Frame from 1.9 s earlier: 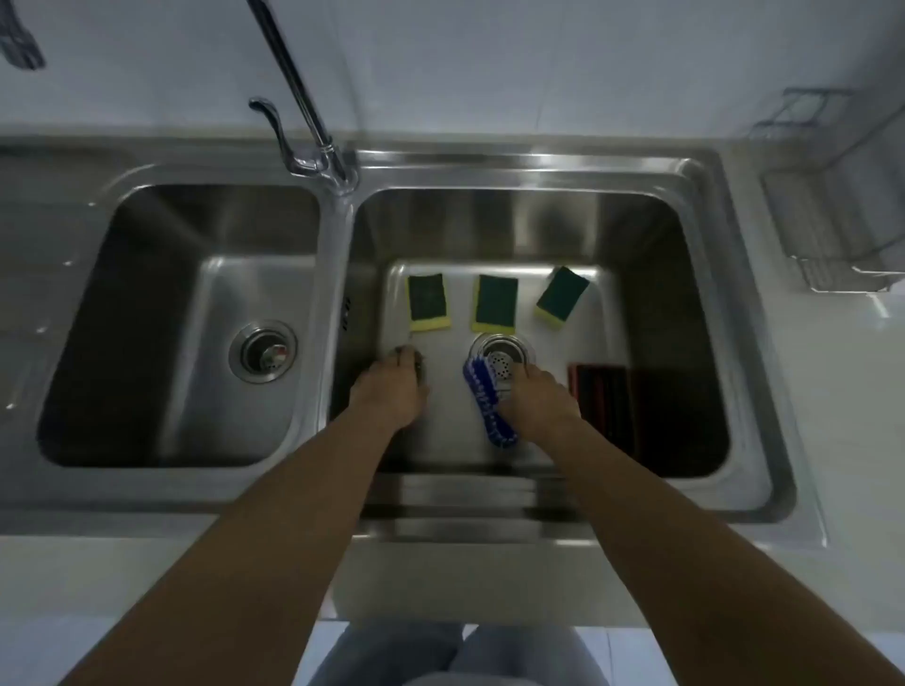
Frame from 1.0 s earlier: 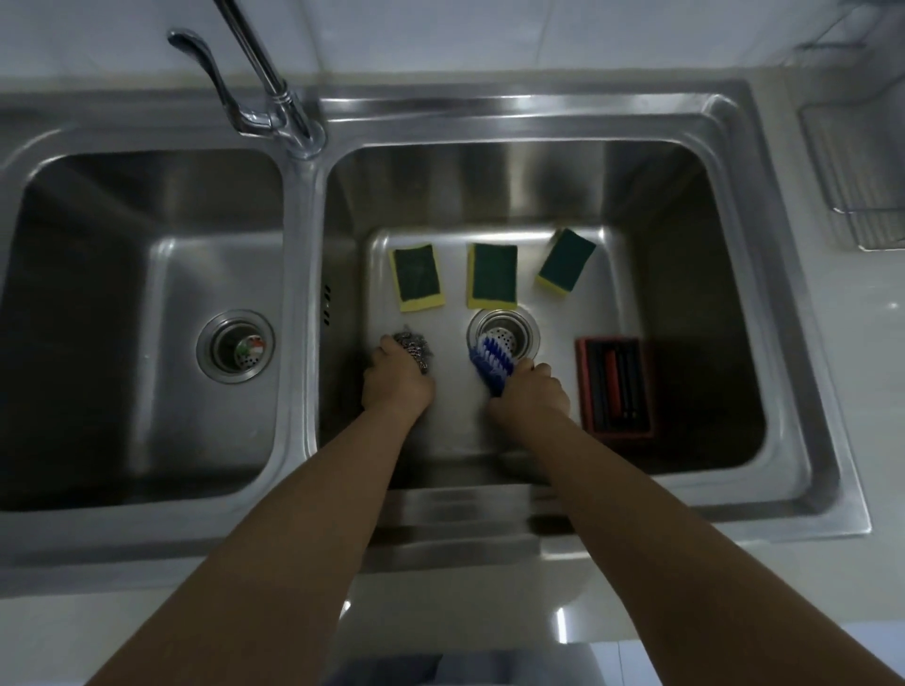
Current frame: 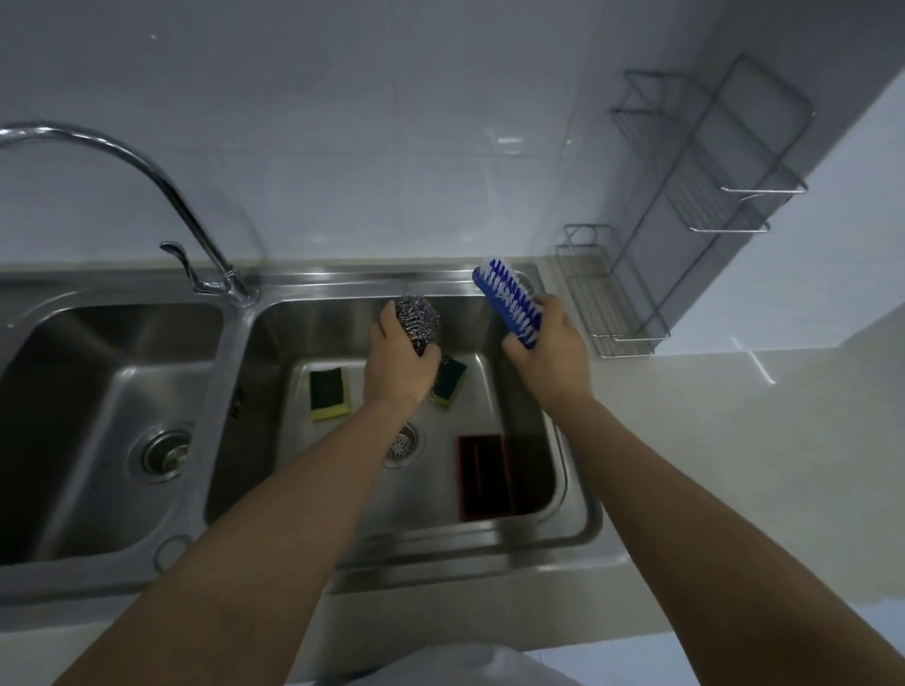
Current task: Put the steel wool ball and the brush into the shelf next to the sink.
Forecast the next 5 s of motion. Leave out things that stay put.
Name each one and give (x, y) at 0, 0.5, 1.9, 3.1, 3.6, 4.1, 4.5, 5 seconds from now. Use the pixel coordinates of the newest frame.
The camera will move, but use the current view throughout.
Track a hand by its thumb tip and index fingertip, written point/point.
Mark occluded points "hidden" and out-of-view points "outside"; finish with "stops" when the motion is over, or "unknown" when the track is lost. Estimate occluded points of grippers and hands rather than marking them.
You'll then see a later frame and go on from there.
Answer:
steel wool ball: (416, 321) (492, 281) (512, 233) (715, 157) (691, 185) (709, 190) (694, 168) (694, 168)
blue scrub brush: (509, 301) (693, 105) (717, 189) (751, 186) stops
left hand: (436, 344)/(396, 301) (525, 302)/(484, 259) (543, 248)/(501, 214) (748, 128)/(700, 96) (703, 176)/(712, 130) (744, 137)/(736, 111) (598, 240)/(584, 199) (355, 409)/(341, 380)
right hand: (507, 337)/(536, 300) (666, 159)/(729, 115) (712, 179)/(696, 149) (739, 221)/(799, 160) (726, 222)/(798, 159) (722, 227)/(797, 160) (659, 270)/(709, 227) (438, 419)/(460, 385)

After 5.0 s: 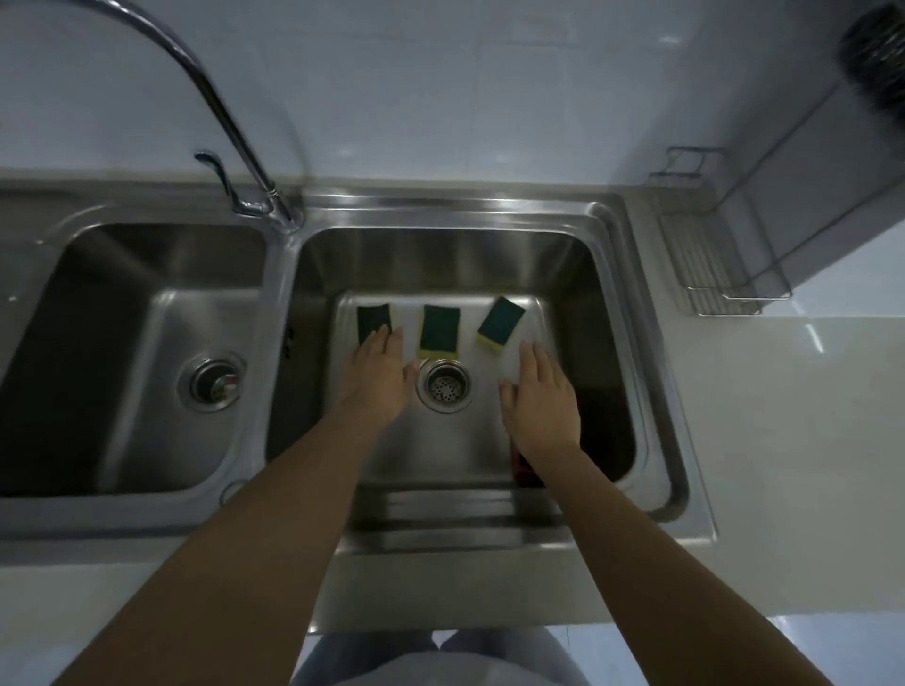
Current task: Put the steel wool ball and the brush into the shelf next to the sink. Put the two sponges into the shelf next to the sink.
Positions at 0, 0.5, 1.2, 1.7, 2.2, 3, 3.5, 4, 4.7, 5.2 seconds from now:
green and yellow sponge: (373, 322) (373, 322) (381, 325) (436, 319) (540, 287) (562, 255) (585, 245) (689, 189) (719, 174) (718, 173)
green and yellow sponge: (440, 331) (440, 331) (438, 324) (508, 319) (643, 248) (683, 186) (687, 188) (694, 212) stops
left hand: (413, 358)/(396, 324) (396, 350)/(376, 320) (393, 342)/(373, 316) (449, 338)/(423, 303) (554, 311)/(523, 274) (575, 277)/(544, 244) (600, 263)/(565, 224) (723, 201)/(668, 147) (735, 163)/(691, 146) (717, 205)/(721, 146)
right hand: (506, 376)/(530, 338) (437, 366)/(457, 335) (431, 350)/(445, 334) (496, 347)/(516, 325) (644, 285)/(661, 254) (689, 209)/(704, 185) (706, 212)/(723, 184) (744, 287)/(745, 267) (746, 287)/(749, 262) (745, 287)/(744, 267)

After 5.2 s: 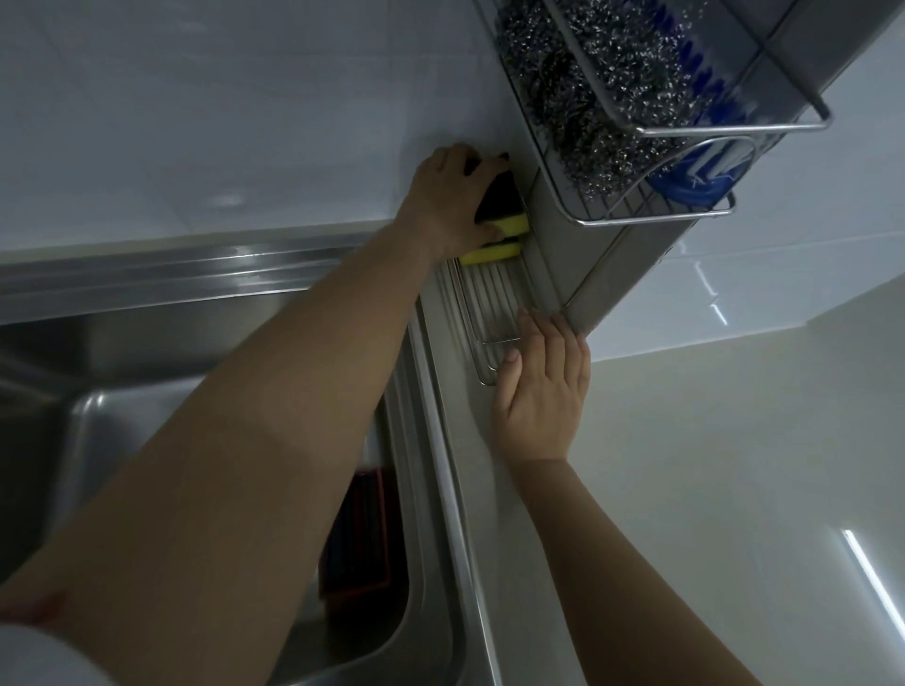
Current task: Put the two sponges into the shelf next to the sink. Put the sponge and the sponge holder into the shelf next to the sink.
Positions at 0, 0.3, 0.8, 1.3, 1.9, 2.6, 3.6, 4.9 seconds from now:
green and yellow sponge: (495, 198) (492, 201) (483, 215) stops
green and yellow sponge: (285, 403) (285, 403) (285, 403) (285, 403) (285, 403) (285, 399) (333, 332) (475, 174)
red and black sponge holder: (356, 535) (356, 535) (356, 535) (356, 535) (356, 535) (353, 518) (520, 248) (491, 315)
left hand: (501, 238)/(495, 164) (492, 234)/(492, 168) (478, 254)/(459, 195) (282, 428)/(264, 383) (306, 435)/(288, 392) (300, 428)/(293, 376) (370, 355)/(334, 294) (515, 193)/(473, 142)
right hand: (524, 349)/(531, 317) (525, 349)/(530, 320) (524, 350)/(535, 312) (378, 450)/(427, 400) (332, 530)/(352, 469) (346, 513)/(364, 457) (529, 265)/(549, 182) (510, 317)/(514, 279)

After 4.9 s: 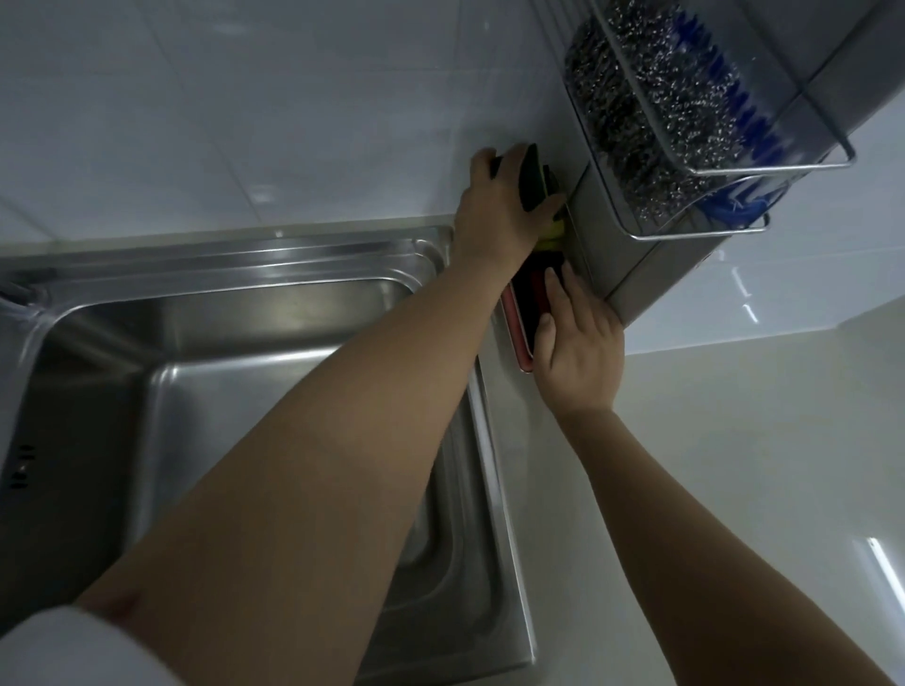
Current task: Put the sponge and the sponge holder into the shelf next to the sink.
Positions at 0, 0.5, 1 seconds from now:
left hand: (562, 198)/(524, 149) (559, 191)/(539, 153) (479, 240)/(465, 199)

